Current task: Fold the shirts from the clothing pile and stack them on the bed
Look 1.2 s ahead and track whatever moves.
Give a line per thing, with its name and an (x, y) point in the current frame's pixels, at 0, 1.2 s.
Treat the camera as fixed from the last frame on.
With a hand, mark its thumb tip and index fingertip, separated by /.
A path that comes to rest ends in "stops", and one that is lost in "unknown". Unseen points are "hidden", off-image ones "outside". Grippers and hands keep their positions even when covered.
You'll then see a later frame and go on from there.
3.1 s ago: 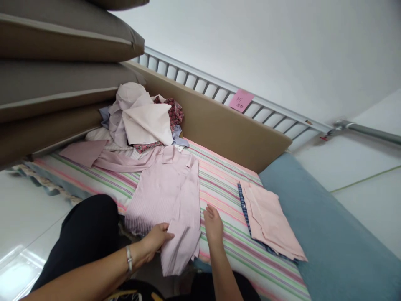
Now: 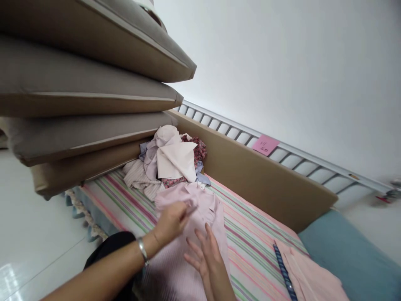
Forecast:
left hand: (184, 211)/(185, 214) (156, 277)/(155, 282)
right hand: (204, 239)/(202, 228) (208, 149)/(208, 147)

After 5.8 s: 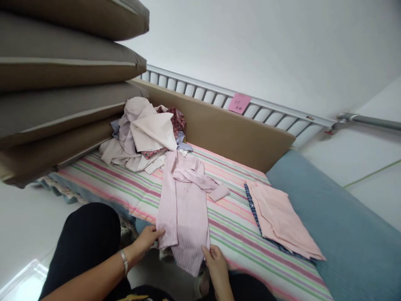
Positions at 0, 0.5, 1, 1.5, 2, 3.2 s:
light pink striped shirt: (185, 207) (182, 211) (183, 203) (187, 201) (185, 199) (182, 199)
left hand: (167, 230)/(164, 235) (156, 243)/(154, 239) (151, 223)/(151, 221) (169, 206)/(171, 195) stops
right hand: (203, 246)/(205, 251) (201, 248)/(201, 249) (219, 240)/(216, 245) (212, 204)/(216, 195) (227, 178)/(225, 177) (209, 176)/(210, 178)

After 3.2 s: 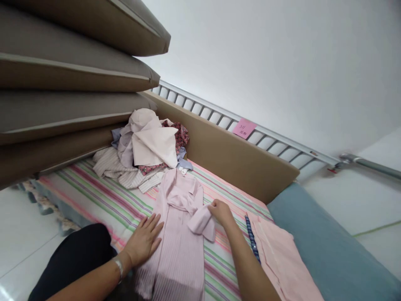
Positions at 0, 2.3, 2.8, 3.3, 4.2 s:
light pink striped shirt: (177, 230) (179, 222) (176, 226) (176, 229) (178, 241)
left hand: (159, 238)/(165, 223) (172, 184)/(174, 177) (172, 184)/(174, 177) (171, 187)/(173, 179) (166, 290)/(165, 296)
right hand: (211, 206)/(211, 208) (208, 248)/(206, 252) unknown

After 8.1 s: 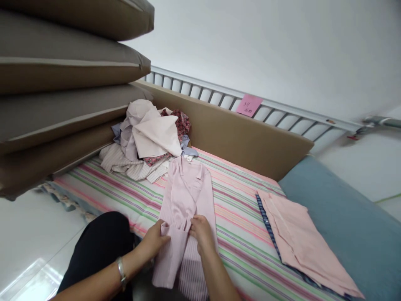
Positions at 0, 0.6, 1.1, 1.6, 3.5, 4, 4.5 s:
light pink striped shirt: (187, 217) (187, 217) (186, 214) (188, 203) (185, 234) (188, 266) (186, 219)
left hand: (168, 239)/(169, 228) (175, 216)/(171, 214) (168, 218)/(171, 212) (182, 193)/(184, 183) (163, 275)/(166, 267) outside/(172, 293) unknown
right hand: (190, 217)/(192, 215) (193, 211)/(197, 203) (191, 210)/(191, 199) (176, 211)/(179, 200) (210, 285)/(206, 275) unknown

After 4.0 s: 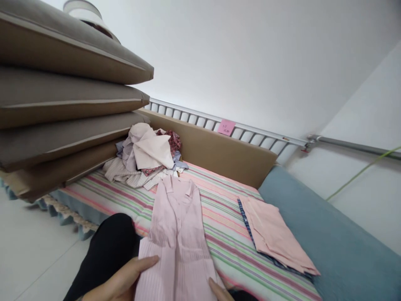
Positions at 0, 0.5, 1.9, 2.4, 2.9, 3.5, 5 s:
light pink striped shirt: (177, 236) (177, 212) (181, 217) (180, 217) (181, 216) (179, 218) (181, 210)

